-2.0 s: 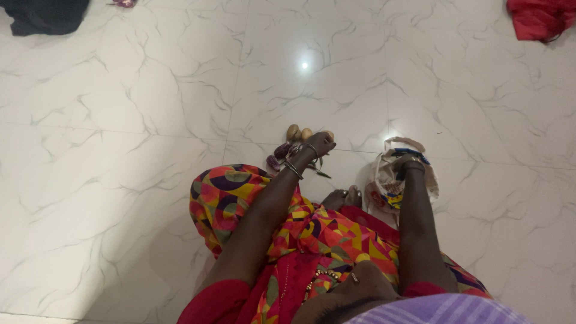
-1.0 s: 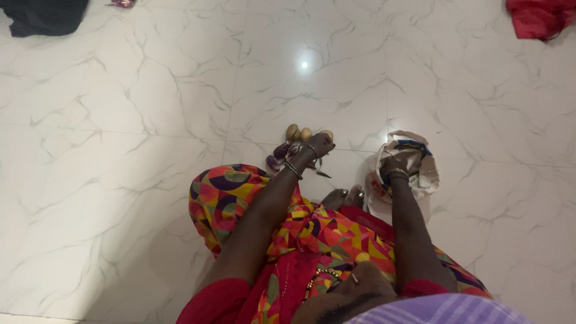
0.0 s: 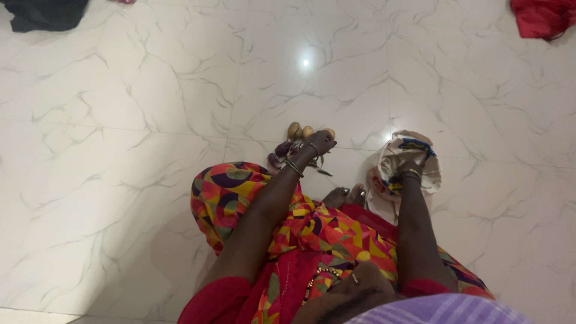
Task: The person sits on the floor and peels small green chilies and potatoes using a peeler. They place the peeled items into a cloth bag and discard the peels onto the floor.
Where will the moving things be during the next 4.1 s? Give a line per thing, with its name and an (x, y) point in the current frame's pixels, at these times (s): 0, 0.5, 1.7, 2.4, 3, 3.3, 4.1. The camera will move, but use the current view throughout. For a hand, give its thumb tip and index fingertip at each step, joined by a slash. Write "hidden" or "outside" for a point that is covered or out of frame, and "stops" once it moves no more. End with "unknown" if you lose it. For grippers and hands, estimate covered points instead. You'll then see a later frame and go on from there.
cream printed cloth bag: (403, 171) (401, 173) (372, 154) (376, 154) (401, 173) (405, 174) (411, 181)
left hand: (336, 142)/(332, 142) (336, 141)/(332, 141) (334, 143)/(329, 141) (334, 145)/(329, 144) (330, 145)/(325, 141) (338, 143)/(333, 140) (345, 162)/(341, 155)
right hand: (401, 168)/(408, 163) (431, 160)/(439, 162) (399, 141)/(409, 137) (357, 156)/(356, 153) (383, 177)/(388, 168) (391, 175)/(400, 165) (382, 162)/(389, 159)

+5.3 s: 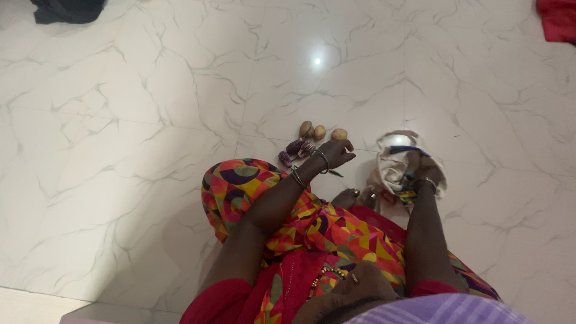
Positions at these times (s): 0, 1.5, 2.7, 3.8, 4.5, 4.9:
blue peeler: hidden (362, 150) (334, 129) (357, 124) stops
left hand: (354, 157)/(350, 151) (347, 137)/(350, 142) (336, 133)/(339, 126) (339, 132)/(337, 128) (340, 135)/(344, 130) (334, 131)/(337, 124)
right hand: (411, 163)/(420, 163) (350, 139)/(350, 139) (340, 132)/(337, 125) (350, 126)/(354, 121) stops

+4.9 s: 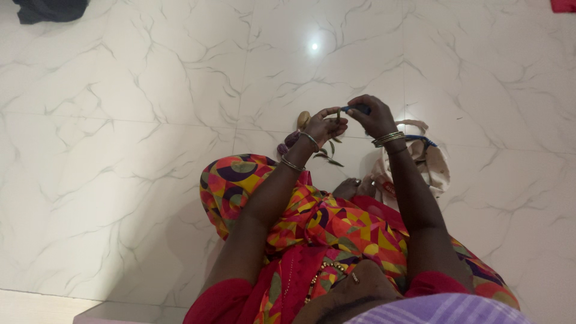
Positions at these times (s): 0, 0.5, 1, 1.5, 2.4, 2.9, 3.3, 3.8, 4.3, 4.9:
blue peeler: (356, 109) (358, 107) (355, 111) (353, 111) hidden hidden hidden hidden (345, 116) (348, 115)
right hand: (349, 112)/(352, 104) (350, 109)/(356, 101) (345, 112)/(349, 104) (344, 112)/(348, 104) (342, 120)/(343, 113) stops

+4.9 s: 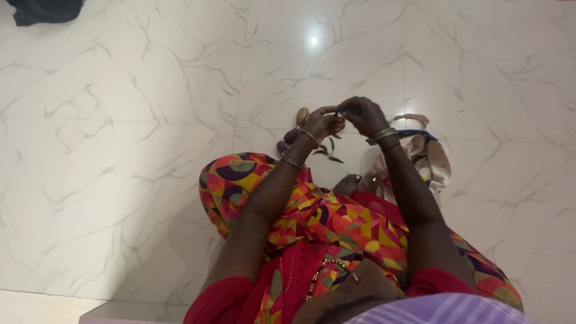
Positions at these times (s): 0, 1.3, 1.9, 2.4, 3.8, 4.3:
cream printed cloth bag: (419, 160) (419, 160) (419, 160) (419, 160) (399, 159) (386, 142)
blue peeler: (348, 110) (344, 113) (340, 110) hidden (397, 135) hidden
left hand: (337, 115)/(338, 110) (335, 115)/(335, 116) (336, 120)/(337, 120) (333, 133)/(330, 138) (307, 141)/(291, 128) (308, 131)/(303, 130)
right hand: (344, 114)/(345, 106) (336, 117)/(338, 109) (343, 115)/(341, 109) (348, 119)/(348, 115) (401, 133)/(399, 129) (363, 144)/(361, 126)

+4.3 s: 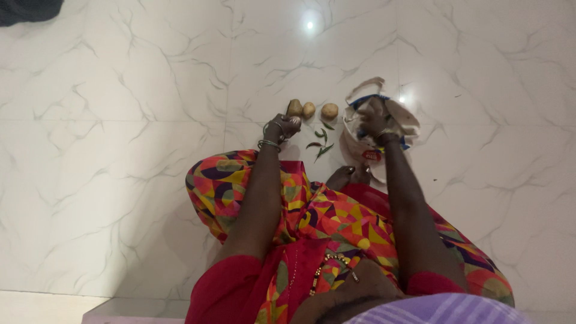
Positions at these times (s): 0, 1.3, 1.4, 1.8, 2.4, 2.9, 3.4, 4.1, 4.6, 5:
cream printed cloth bag: (379, 131) (394, 127) (394, 127) (394, 127) (389, 121) (394, 115) stops
round potato: (329, 112) (327, 111) (330, 105) (336, 103) hidden hidden (390, 114) (390, 114) (390, 114) (391, 109)
oval brown potato: (294, 108) (286, 113) hidden hidden hidden hidden (382, 125) (382, 125) (382, 125) hidden
small yellow potato: (309, 110) (305, 114) (305, 114) (307, 99) hidden hidden (393, 127) stops
bunch of small purple eggplants: (288, 125) (396, 114) stops
bunch of green chilies: (322, 141) (322, 141) (322, 141) (322, 141) (322, 141) (322, 141) (332, 134) (356, 109) hidden hidden
left hand: (301, 122)/(296, 122) (316, 124)/(312, 107) (308, 123)/(305, 109) (317, 91)/(309, 93) (370, 114)/(363, 111) (348, 102)/(333, 82) (324, 142)/(326, 110) (362, 99)/(355, 99) (365, 84)/(369, 68) (352, 113)/(355, 101)
right hand: (357, 133)/(354, 115) (325, 117)/(324, 97) (324, 119)/(325, 102) (323, 107)/(333, 89) (377, 115)/(380, 101) (378, 98)/(377, 92) (331, 146)/(335, 116) (352, 118)/(356, 105) (394, 101)/(399, 100) (387, 108)/(402, 93)

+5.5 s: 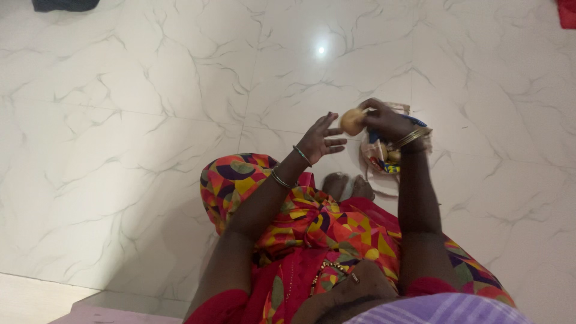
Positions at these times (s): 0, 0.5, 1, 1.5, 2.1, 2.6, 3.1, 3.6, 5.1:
blue peeler: hidden (332, 108) (321, 108) (324, 108) (348, 113) (328, 120) (351, 116) (337, 113) (341, 112)
round potato: (353, 121) (326, 123) (318, 119) (324, 120) (333, 120) (333, 117) (336, 126) (333, 126) (338, 127)
left hand: (330, 116)/(339, 121) (313, 109)/(330, 121) (305, 101)/(322, 119) (303, 98)/(334, 118) (317, 101)/(342, 119) (322, 105)/(342, 116) (328, 106)/(341, 121) (325, 108)/(339, 126) (330, 110)/(343, 123)
right hand: (360, 120)/(360, 111) (328, 112)/(333, 96) (325, 106)/(319, 97) (333, 111)/(326, 100) (346, 119)/(346, 99) (337, 128)/(336, 115) (344, 117)/(349, 110) (342, 115)/(340, 109) (346, 110)/(342, 108)

